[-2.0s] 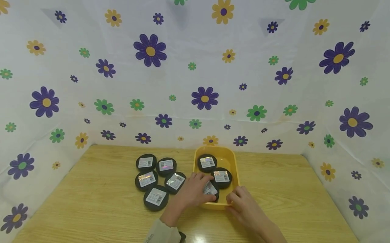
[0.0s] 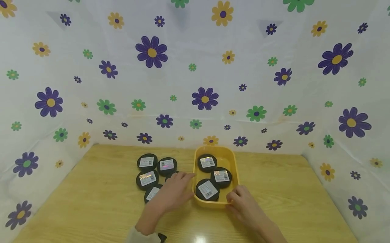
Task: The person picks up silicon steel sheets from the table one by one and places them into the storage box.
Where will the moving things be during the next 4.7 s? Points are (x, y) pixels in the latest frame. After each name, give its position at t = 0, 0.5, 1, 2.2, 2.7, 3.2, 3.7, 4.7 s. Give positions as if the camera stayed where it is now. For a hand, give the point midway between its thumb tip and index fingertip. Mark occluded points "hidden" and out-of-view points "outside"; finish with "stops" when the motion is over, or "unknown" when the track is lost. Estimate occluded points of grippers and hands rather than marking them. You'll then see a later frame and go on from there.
left hand: (188, 178) (172, 175) (167, 190) (162, 191) (162, 190) (162, 191) stops

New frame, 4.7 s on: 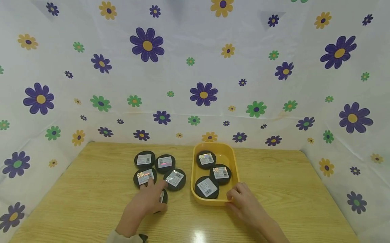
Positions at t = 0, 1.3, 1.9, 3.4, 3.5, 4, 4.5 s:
black round disc with white label: (157, 196) (156, 199) (160, 198) (190, 167) (191, 166) (200, 161) (206, 156)
left hand: (162, 192) (160, 197) (163, 194) (188, 161) (190, 160) (199, 156) (205, 150)

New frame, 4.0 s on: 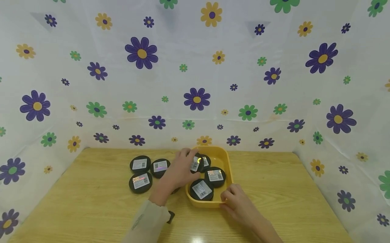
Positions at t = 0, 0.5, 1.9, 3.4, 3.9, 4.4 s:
black round disc with white label: (194, 163) (200, 158) stops
left hand: (193, 159) (199, 153) (202, 155) (198, 157) (188, 157) (169, 164)

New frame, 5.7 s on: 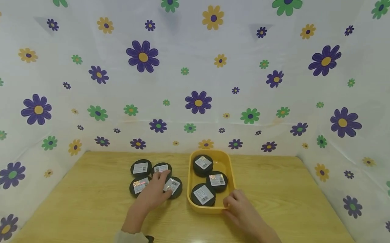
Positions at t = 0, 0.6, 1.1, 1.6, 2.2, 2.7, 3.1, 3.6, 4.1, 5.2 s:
black round disc with white label: (172, 187) (172, 187) (172, 187) (172, 184) (173, 185) (172, 186) (172, 187) (172, 188) (170, 191) (167, 179)
left hand: (167, 177) (168, 178) (169, 179) (170, 181) (170, 178) (170, 178) (169, 179) (169, 184) (168, 189) (164, 177)

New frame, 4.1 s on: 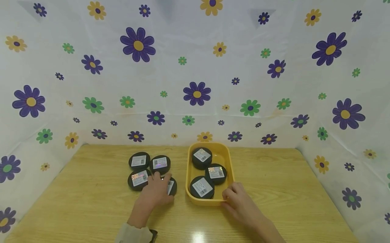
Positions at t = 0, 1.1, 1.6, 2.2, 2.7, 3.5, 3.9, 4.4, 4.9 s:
black round disc with white label: (167, 186) (162, 176) (166, 169) (190, 165) (206, 165) (217, 170) stops
left hand: (167, 182) (162, 170) (167, 164) (190, 161) (205, 160) (214, 163) (215, 164) (213, 165) (211, 165)

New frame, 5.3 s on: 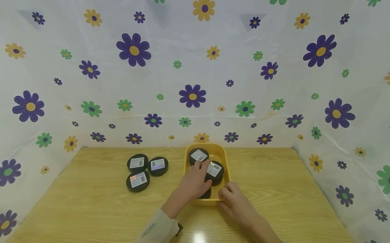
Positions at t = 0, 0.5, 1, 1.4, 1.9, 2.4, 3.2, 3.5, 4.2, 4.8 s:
left hand: (204, 166) (195, 168) (173, 165) (163, 164) (140, 161) (129, 165) (131, 172) (132, 174) (135, 175) (138, 174)

